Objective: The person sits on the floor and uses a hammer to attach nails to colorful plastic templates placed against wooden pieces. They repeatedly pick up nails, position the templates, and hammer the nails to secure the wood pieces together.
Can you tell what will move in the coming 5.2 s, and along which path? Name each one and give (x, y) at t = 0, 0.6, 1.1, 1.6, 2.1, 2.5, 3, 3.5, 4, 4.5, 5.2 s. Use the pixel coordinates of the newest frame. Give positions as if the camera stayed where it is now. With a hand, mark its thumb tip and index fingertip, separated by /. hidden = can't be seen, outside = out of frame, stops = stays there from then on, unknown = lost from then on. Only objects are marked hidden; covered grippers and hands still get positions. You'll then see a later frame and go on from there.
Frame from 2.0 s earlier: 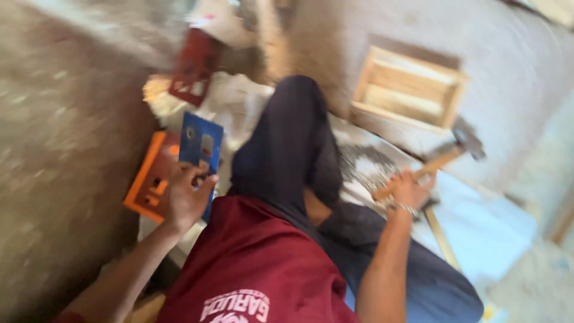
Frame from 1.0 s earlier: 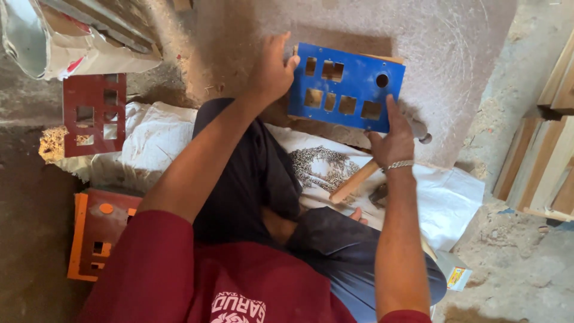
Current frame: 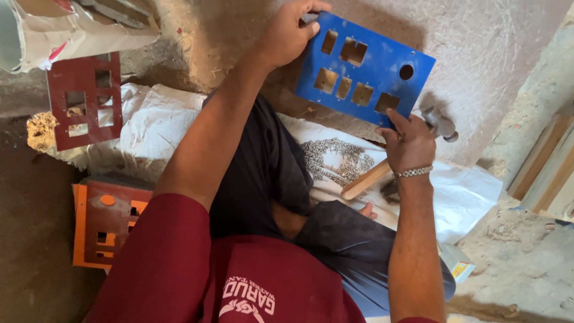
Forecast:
blue plastic template with cutouts: (365, 72) (370, 76) (372, 72) (395, 52) stops
wooden box frame: (361, 78) (366, 81) (368, 78) (388, 57) stops
stack of colorful plastic templates: (113, 224) (113, 224) (113, 224) (113, 224) (143, 205) (137, 210) (124, 202) (123, 188) (133, 206) (142, 205) (536, 189)
left hand: (318, 27)/(329, 9) (313, 40)/(315, 31) (313, 52)/(317, 44) (115, 199)/(89, 195) (121, 219)/(80, 211) (108, 222)/(82, 216) (117, 205)/(91, 202) (118, 190)/(93, 183) (127, 206)/(101, 202) (128, 229)/(101, 209) (526, 191)/(508, 165)
right hand: (378, 133)/(391, 113) (399, 119)/(428, 103) (408, 110)/(410, 103) (219, 193)/(217, 172) (159, 208)/(163, 197) (151, 221)/(149, 205) (145, 210)/(172, 177) (143, 199)/(181, 164) (144, 213)/(170, 172) (178, 214)/(172, 178) (569, 202)/(570, 178)

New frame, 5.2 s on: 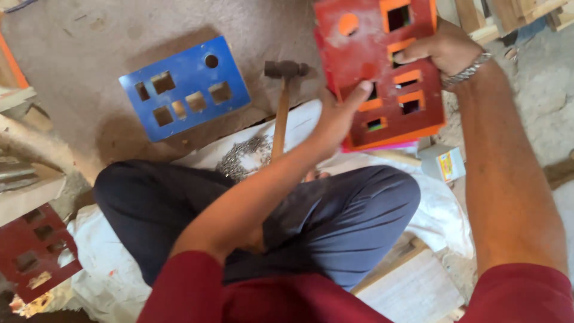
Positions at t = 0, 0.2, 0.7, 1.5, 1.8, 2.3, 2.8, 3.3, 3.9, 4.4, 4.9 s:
blue plastic template with cutouts: (185, 88) (185, 88) (185, 88) (185, 88) (202, 80) (218, 69) (199, 67) (195, 81) (197, 77) (208, 78) (205, 78)
wooden box frame: (187, 93) (187, 93) (187, 93) (187, 93) (204, 85) (220, 76) (202, 75) (197, 87) (200, 84) (211, 85) (208, 84)
stack of colorful plastic templates: (380, 72) (403, 69) (405, 65) (391, 79) stops
left hand: (365, 83)/(351, 73) (390, 83)/(375, 79) (395, 77)/(371, 89) (114, 75)/(103, 66) (140, 73)/(141, 66) unknown
right hand: (404, 60)/(390, 42) (422, 57)/(410, 42) (425, 60)/(415, 45) (252, 110)/(244, 73) (250, 106)/(239, 80) (253, 100)/(240, 83) (246, 96)/(248, 65) (240, 105)/(253, 76) (243, 110)/(260, 77) (252, 113)/(260, 81) (249, 113)/(256, 81)

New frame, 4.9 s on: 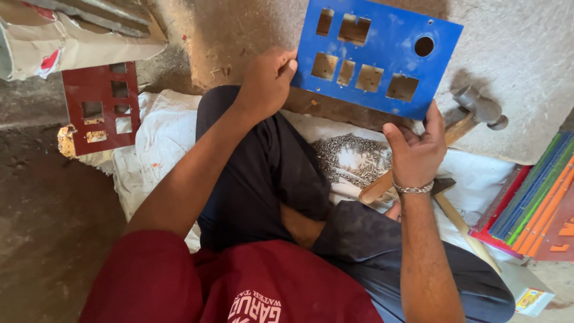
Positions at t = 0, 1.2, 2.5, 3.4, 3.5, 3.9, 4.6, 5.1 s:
ball-peen hammer with brown wooden handle: (439, 142) (433, 153) (444, 149) (474, 107) (472, 91) (468, 81) (473, 83) outside
small metal nail: hidden hidden (445, 11) (445, 20) (445, 21) (443, 21) (447, 22) (435, 31)
left hand: (293, 65)/(298, 54) (345, 171)/(343, 167) (439, 6)/outside (437, 24)/(450, 7) (435, 27)/outside (436, 27)/outside (436, 29)/outside (418, 23)/outside
right hand: (387, 126)/(423, 96) (411, 172)/(409, 168) (418, 169)/(419, 157) (438, 156)/(479, 132) (438, 147)/(477, 121) (439, 137)/(474, 108) (440, 142)/(475, 111) (481, 144)/(547, 131)

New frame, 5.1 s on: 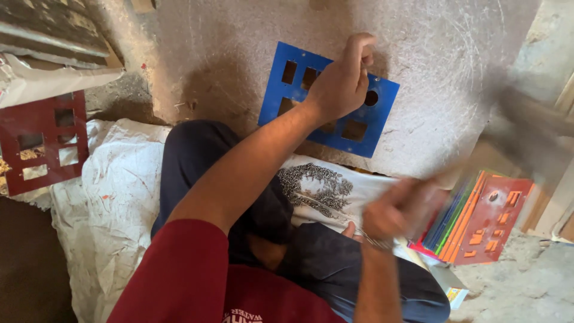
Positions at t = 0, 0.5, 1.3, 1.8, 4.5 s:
ball-peen hammer with brown wooden handle: (480, 153) (397, 118) (397, 181) (402, 178) (407, 175)
left hand: (362, 68)/(369, 36) (362, 71)/(368, 44) (340, 157)/(335, 153) (307, 188)/(306, 186) (308, 42)/(306, 37)
right hand: (410, 176)/(454, 171) (373, 167)/(398, 150) (384, 197)/(410, 181) (380, 195)/(406, 184) (402, 181)/(402, 170)

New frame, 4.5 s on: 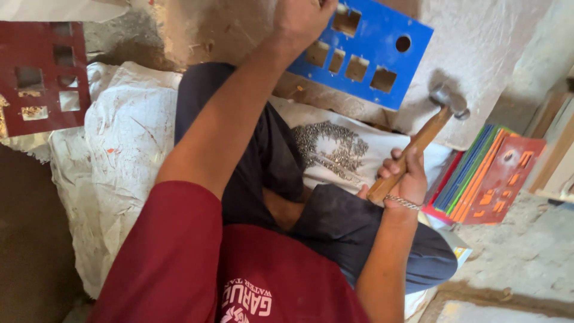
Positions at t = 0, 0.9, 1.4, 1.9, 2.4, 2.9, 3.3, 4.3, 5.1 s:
blue plastic template with cutouts: (361, 49) (361, 49) (361, 49) (361, 49) (361, 49) (361, 49) (361, 49) (366, 53) (418, 40)
wooden box frame: (358, 57) (358, 57) (358, 57) (358, 57) (358, 57) (358, 57) (358, 57) (361, 58) (465, 27)
ball-peen hammer with brown wooden handle: (418, 145) (372, 39) (365, 41) (362, 39) (366, 37) (525, 136) (415, 23) (410, 164) (418, 165)
left hand: (331, 0)/outside outside outside outside outside (318, 2)/outside (320, 1)/outside (359, 112)/(413, 51) (405, 101)/outside
right hand: (414, 150)/(411, 141) (352, 90)/(375, 51) (351, 92)/(373, 54) (349, 91)/(371, 53) (351, 92)/(373, 53) (447, 114)/(514, 99) (365, 87)/(402, 58) (392, 175)/(425, 162) (400, 172)/(432, 155)

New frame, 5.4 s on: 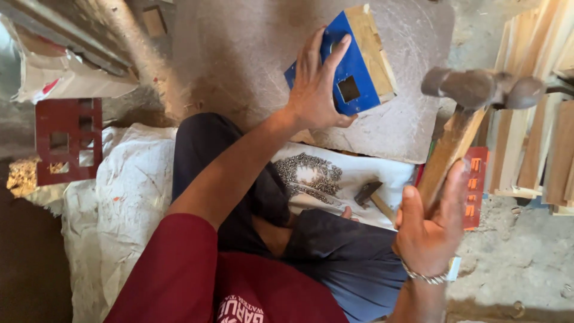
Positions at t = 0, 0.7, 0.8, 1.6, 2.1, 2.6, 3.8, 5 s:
blue plastic template with cutouts: (336, 67) (335, 72) (337, 70) (325, 86) (324, 80) (324, 79) (288, 82) (303, 110)
wooden box frame: (370, 56) (371, 59) (374, 59) (363, 62) (349, 35) (339, 30) (289, 84) (309, 88)
ball-peen hammer with brown wooden handle: (453, 148) (423, 158) (448, 158) (367, 205) (436, 152) (409, 84) (378, 164) (355, 176)
left hand: (353, 115)/(343, 38) (355, 116)/(345, 42) (356, 117)/(345, 43) (331, 89)/(343, 34) (342, 74)/(338, 21) (336, 71)/(337, 13) (276, 52)/(270, 52) (285, 103)/(268, 54)
right hand: (407, 193)/(453, 164) (407, 201)/(442, 163) (415, 202)/(457, 171) (354, 220)/(382, 190) (401, 188)/(446, 151) (396, 133)/(423, 85) (369, 172)/(388, 153) (344, 126)/(354, 94)

